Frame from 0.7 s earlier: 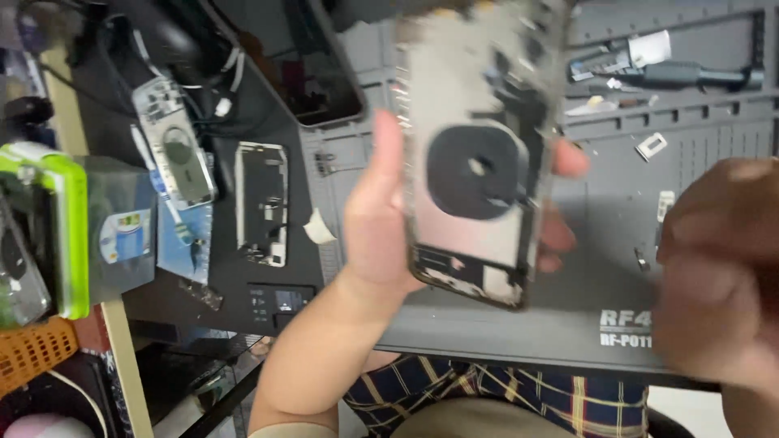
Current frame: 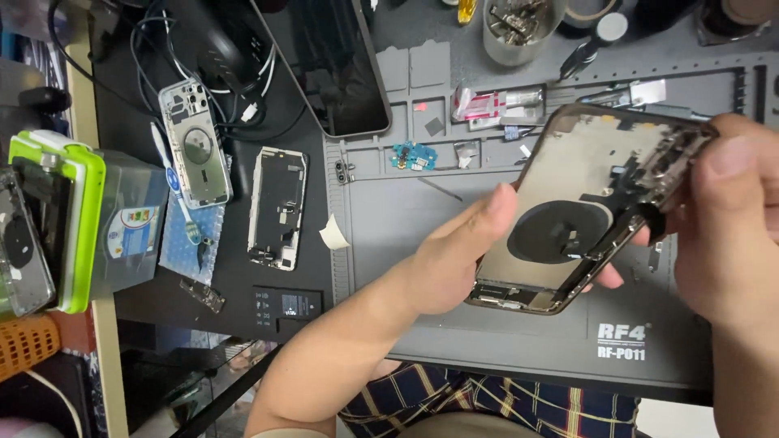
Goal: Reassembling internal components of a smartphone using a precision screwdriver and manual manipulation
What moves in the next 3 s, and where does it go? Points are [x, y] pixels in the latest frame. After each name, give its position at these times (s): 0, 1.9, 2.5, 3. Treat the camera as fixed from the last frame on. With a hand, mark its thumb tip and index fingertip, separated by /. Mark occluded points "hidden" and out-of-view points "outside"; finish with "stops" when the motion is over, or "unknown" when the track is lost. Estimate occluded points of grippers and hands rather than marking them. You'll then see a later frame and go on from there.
smartphone back housing with black charging coil: [587, 209] [363, 389] [556, 372] [562, 360]
left hand: [492, 238]/[506, 198] outside/[464, 329] [536, 423]/[555, 375] [547, 399]/[581, 409]

